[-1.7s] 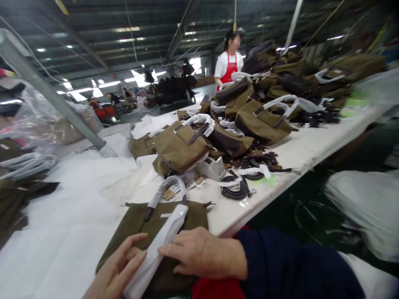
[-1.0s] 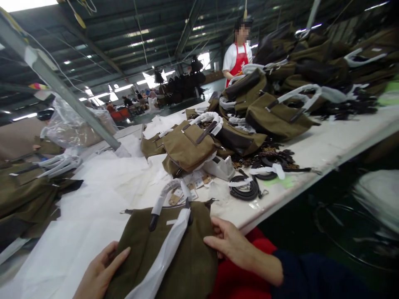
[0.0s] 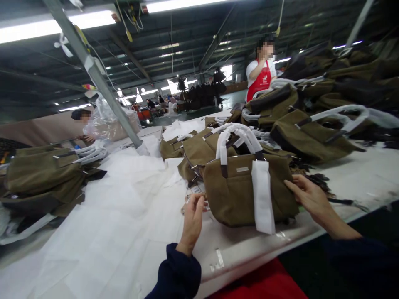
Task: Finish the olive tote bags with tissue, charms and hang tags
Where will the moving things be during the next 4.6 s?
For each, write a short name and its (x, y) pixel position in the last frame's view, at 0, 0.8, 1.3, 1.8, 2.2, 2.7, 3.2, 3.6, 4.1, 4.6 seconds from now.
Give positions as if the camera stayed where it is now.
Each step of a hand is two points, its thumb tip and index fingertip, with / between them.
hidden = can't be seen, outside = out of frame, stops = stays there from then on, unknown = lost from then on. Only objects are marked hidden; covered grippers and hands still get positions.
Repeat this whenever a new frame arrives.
brown barcode hang tag: hidden (182, 200) (164, 192) (167, 201) (169, 208) (193, 206) (233, 199) (234, 194) stops
left hand: (202, 199)/(204, 199) (180, 202)/(181, 207) (163, 195)/(165, 197) (164, 205)/(168, 208) (167, 215)/(170, 212) (168, 216)/(168, 213) (209, 159)/(213, 156) (218, 155)/(221, 149) (216, 159)/(217, 163) (223, 168)/(222, 169)
right hand: (285, 182)/(285, 182) (300, 188)/(302, 180) (261, 209)/(255, 199) (199, 213)/(190, 213) (207, 202)/(195, 205) (209, 185)/(198, 186) (243, 159)/(244, 164) (232, 159)/(231, 161) (234, 171)/(229, 166) (225, 168)/(223, 169)

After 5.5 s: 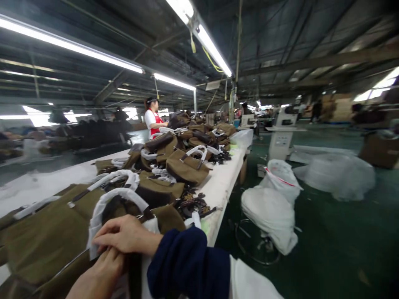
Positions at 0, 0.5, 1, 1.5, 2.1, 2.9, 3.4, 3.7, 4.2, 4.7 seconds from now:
brown barcode hang tag: hidden hidden (106, 281) (102, 287) (103, 288) (103, 293) stops

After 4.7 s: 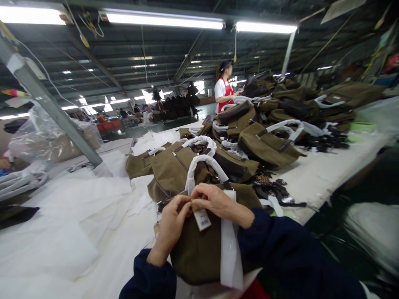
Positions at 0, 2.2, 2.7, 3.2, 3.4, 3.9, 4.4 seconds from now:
olive tote bag with tissue-wrapped handles: (213, 235) outside outside outside outside outside outside
coiled black shoulder strap with tissue wrap: hidden hidden hidden hidden (108, 295) (128, 263) outside
left hand: (191, 204)/(192, 204) (106, 254)/(102, 257) (107, 273)/(106, 276) (107, 261)/(110, 265) (105, 262)/(110, 262) (94, 279)/(108, 258) outside
right hand: (194, 202)/(193, 199) outside outside unknown

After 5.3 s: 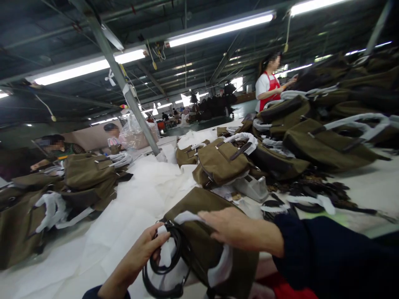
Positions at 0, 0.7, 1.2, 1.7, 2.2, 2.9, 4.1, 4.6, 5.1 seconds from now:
olive tote bag with tissue-wrapped handles: (212, 237) (225, 239) (236, 242) stops
coiled black shoulder strap with tissue wrap: (166, 259) (159, 271) (165, 258) (162, 253) (168, 245) (172, 246) (180, 255) (180, 257) (178, 254)
left hand: (172, 231)/(172, 232) (166, 246)/(166, 251) (172, 239)/(172, 239) (167, 235)/(168, 232) (169, 230)/(169, 225) (163, 234)/(170, 227) (179, 240)/(178, 238) (177, 247)/(178, 255) (175, 233)/(174, 234)

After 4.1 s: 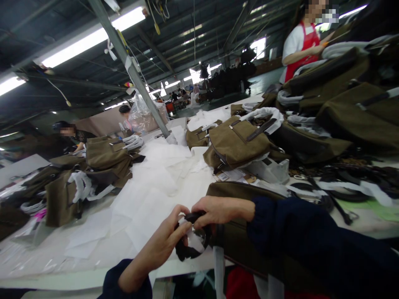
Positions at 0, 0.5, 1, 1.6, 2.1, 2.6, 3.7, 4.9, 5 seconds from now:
coiled black shoulder strap with tissue wrap: (191, 235) (191, 237) (189, 234) (190, 230) (189, 230) (191, 232) (189, 227) stops
left hand: (190, 222)/(189, 219) (189, 228)/(190, 234) (186, 215)/(186, 214) (180, 225)/(177, 219) (186, 220)/(183, 217) (184, 218)/(183, 215) (179, 226)/(183, 216) (181, 227)/(175, 230) (182, 224)/(176, 229)
right hand: (195, 230)/(199, 227) (193, 232)/(199, 228) (187, 226)/(194, 222) (188, 220)/(193, 219) (185, 224)/(191, 216) (182, 215)/(186, 215) (190, 221)/(199, 221) (199, 231)/(201, 223) (200, 231)/(199, 223)

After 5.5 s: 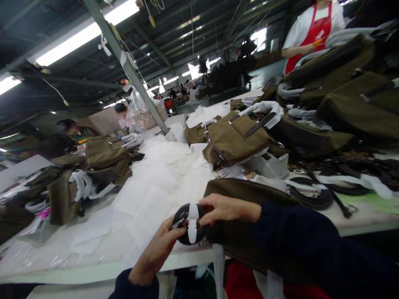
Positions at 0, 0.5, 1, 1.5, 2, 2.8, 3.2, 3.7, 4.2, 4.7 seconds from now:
coiled black shoulder strap with tissue wrap: (191, 224) (190, 226) (192, 230) (189, 230) (187, 231) (192, 232) (187, 232) (196, 236) (196, 248) (190, 251)
left hand: (186, 229)/(191, 215) (187, 224)/(190, 209) (189, 228)/(192, 221) (184, 216)/(186, 230) (178, 215)/(185, 228) (179, 212)/(186, 229) (180, 216)/(187, 224) (204, 224)/(210, 232) (206, 226)/(206, 237) (197, 222)/(198, 231)
right hand: (202, 225)/(196, 220) (201, 228)/(196, 223) (202, 231)/(197, 226) (201, 225)/(198, 214) (204, 226)/(207, 232) (210, 251)/(213, 260) (199, 230)/(204, 236) (191, 208)/(200, 216) (190, 198)/(200, 207) (200, 226)/(197, 208)

